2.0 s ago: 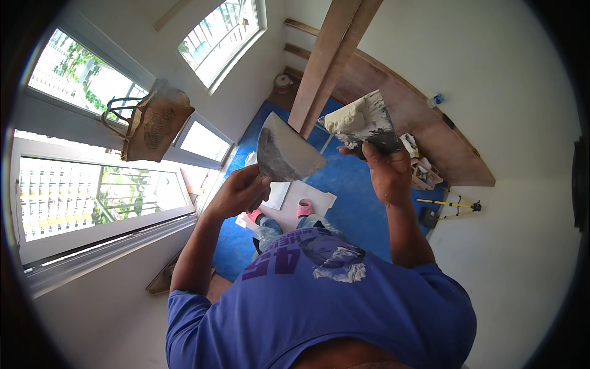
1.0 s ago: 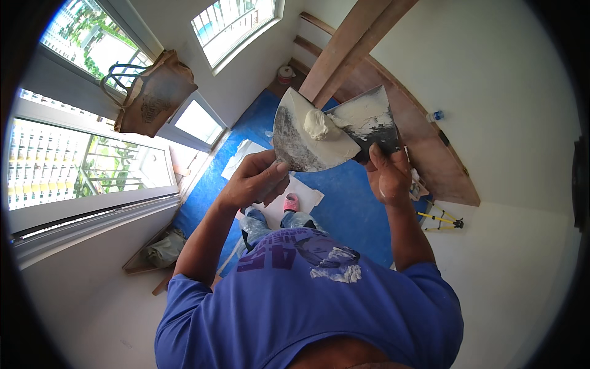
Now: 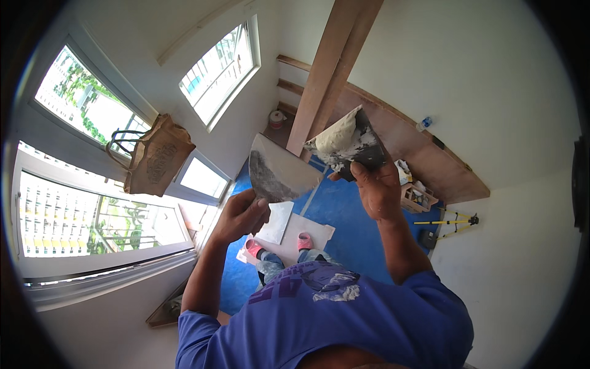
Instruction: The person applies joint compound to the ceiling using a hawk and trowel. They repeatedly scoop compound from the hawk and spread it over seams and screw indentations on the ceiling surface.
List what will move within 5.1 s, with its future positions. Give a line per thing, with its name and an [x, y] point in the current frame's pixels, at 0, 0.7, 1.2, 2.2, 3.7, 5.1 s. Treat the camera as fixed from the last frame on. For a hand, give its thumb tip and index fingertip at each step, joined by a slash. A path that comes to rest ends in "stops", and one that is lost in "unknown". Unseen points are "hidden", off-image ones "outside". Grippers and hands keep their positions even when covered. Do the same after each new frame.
wide putty knife with handle: [277, 173] [315, 133] [322, 154] [306, 157] hidden hidden
dark rectangular scraper blade: [350, 144] [363, 167] [391, 132] [361, 174] hidden hidden
left hand: [265, 201]/[266, 206] [287, 171]/[289, 177] [292, 184]/[297, 188] [308, 188]/[303, 167] [248, 167]/[255, 170] [222, 178]/[233, 183]
right hand: [358, 164]/[353, 139] [378, 164]/[364, 154] [397, 154]/[396, 123] [388, 175]/[368, 161] unknown

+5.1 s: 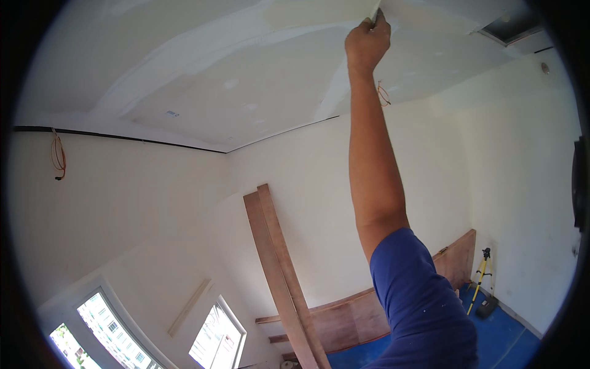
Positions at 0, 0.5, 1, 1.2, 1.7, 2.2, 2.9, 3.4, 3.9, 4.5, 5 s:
wide putty knife with handle: hidden outside [253, 312] [259, 320] [244, 308] [228, 307] [214, 326] [215, 336] [213, 348] [226, 339] [213, 359]
dark rectangular scraper blade: [374, 14] [233, 32] [276, 278] [275, 284] [271, 293] [390, 76] [372, 24] [389, 26] [257, 34] [408, 28] [285, 29]
left hand: outside outside [240, 340]/[255, 344] [245, 342]/[262, 345] [249, 332]/[256, 341] [231, 327]/[238, 340] [223, 345]/[229, 353] [223, 356]/[233, 363] [225, 368]/outside [235, 361]/[243, 368] outside
right hand: [367, 19]/[377, 9] [220, 57]/[237, 30] [285, 284]/[270, 269] [297, 293]/[275, 289] [290, 298]/[276, 298] [388, 93]/[387, 78] [370, 36]/[378, 20] [382, 35]/[390, 21] [249, 59]/[267, 32] [403, 38]/[407, 26] [271, 50]/[291, 27]

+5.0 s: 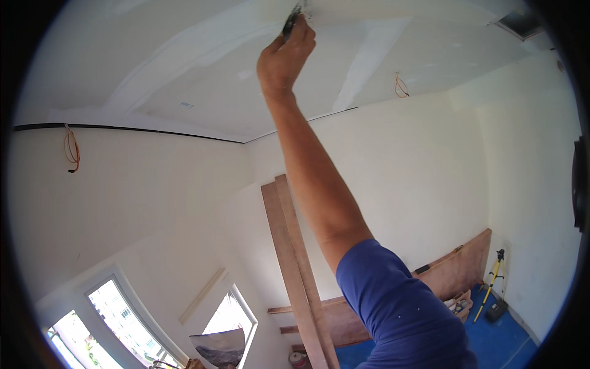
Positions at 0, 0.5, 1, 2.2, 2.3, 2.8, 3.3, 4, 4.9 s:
wide putty knife with handle: [219, 348] [225, 340] [244, 328] [275, 319] [285, 323] [276, 322] [253, 307] [234, 309] [231, 319]
dark rectangular scraper blade: [296, 18] [351, 19] [430, 29] [311, 287] [310, 280] [310, 288] [312, 284] [435, 11] [439, 10]
left hand: [230, 368]/outside [233, 364]/outside [245, 346]/[253, 352] [278, 340]/[275, 333] [279, 342]/[285, 345] [270, 338]/[278, 350] [252, 327]/[260, 336] [236, 328]/[242, 338] [228, 338]/[238, 348]
right hand: [284, 39]/[302, 16] [348, 36]/[354, 23] [426, 40]/[425, 34] [324, 288]/[313, 282] [321, 290]/[310, 281] [327, 285]/[309, 289] [327, 283]/[314, 282] [433, 23]/[436, 10] [435, 18]/[436, 7]

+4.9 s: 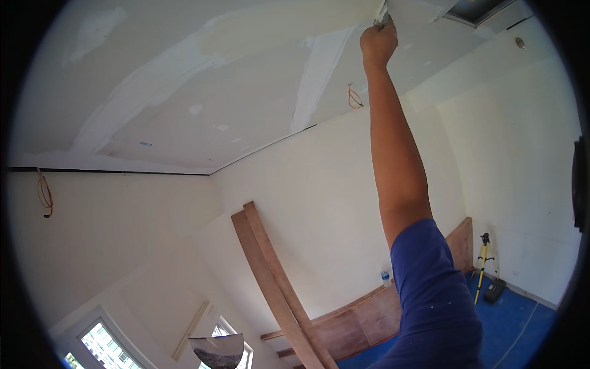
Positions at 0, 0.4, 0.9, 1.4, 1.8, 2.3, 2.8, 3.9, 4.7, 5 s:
wide putty knife with handle: [218, 351] [216, 356] [212, 359] [216, 364] outside [220, 364] [225, 360] [226, 364] outside [224, 368]
dark rectangular scraper blade: [382, 16] [299, 18] [379, 20] [300, 25] [187, 58] [352, 36] [356, 24] [324, 23] [266, 45] [378, 28]
right hand: [378, 24]/[380, 13] [288, 35]/[303, 13] [375, 27]/[379, 18] [290, 35]/[302, 18] [183, 87]/[194, 55] [347, 47]/[348, 39] [348, 29]/[355, 21] [314, 31]/[328, 20] [265, 62]/[269, 48] [371, 33]/[377, 25]

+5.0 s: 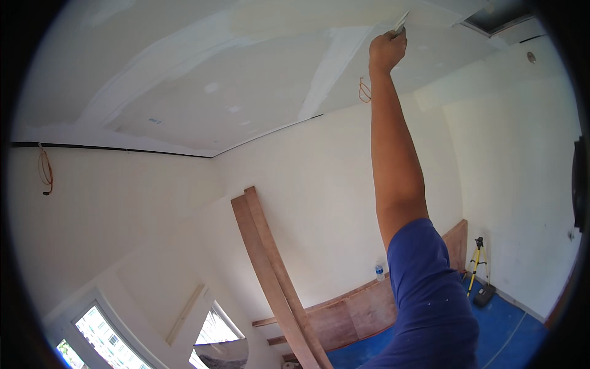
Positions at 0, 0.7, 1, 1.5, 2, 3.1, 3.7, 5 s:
wide putty knife with handle: [222, 354] outside outside [217, 359] [215, 365] [260, 358] [252, 361] [143, 359]
dark rectangular scraper blade: [398, 26] [233, 39] [242, 47] [395, 20] [316, 16] [265, 338] [266, 349] [196, 258]
right hand: [392, 30]/[398, 24] [221, 61]/[239, 38] [245, 67]/[248, 50] [390, 29]/[396, 19] [305, 27]/[318, 13] [288, 346]/[267, 341] [276, 338]/[267, 340] [210, 263]/[202, 258]

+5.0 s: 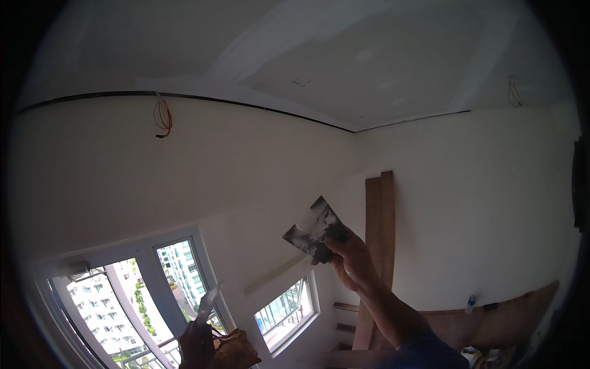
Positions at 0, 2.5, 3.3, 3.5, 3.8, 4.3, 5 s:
wide putty knife with handle: [208, 303] hidden outside outside outside outside outside
dark rectangular scraper blade: [315, 231] outside outside outside outside outside [305, 360]
left hand: [211, 331]/[205, 325] [139, 341]/[148, 347] unknown
right hand: [328, 239]/[322, 232] outside outside outside outside outside [321, 359]/[304, 361]

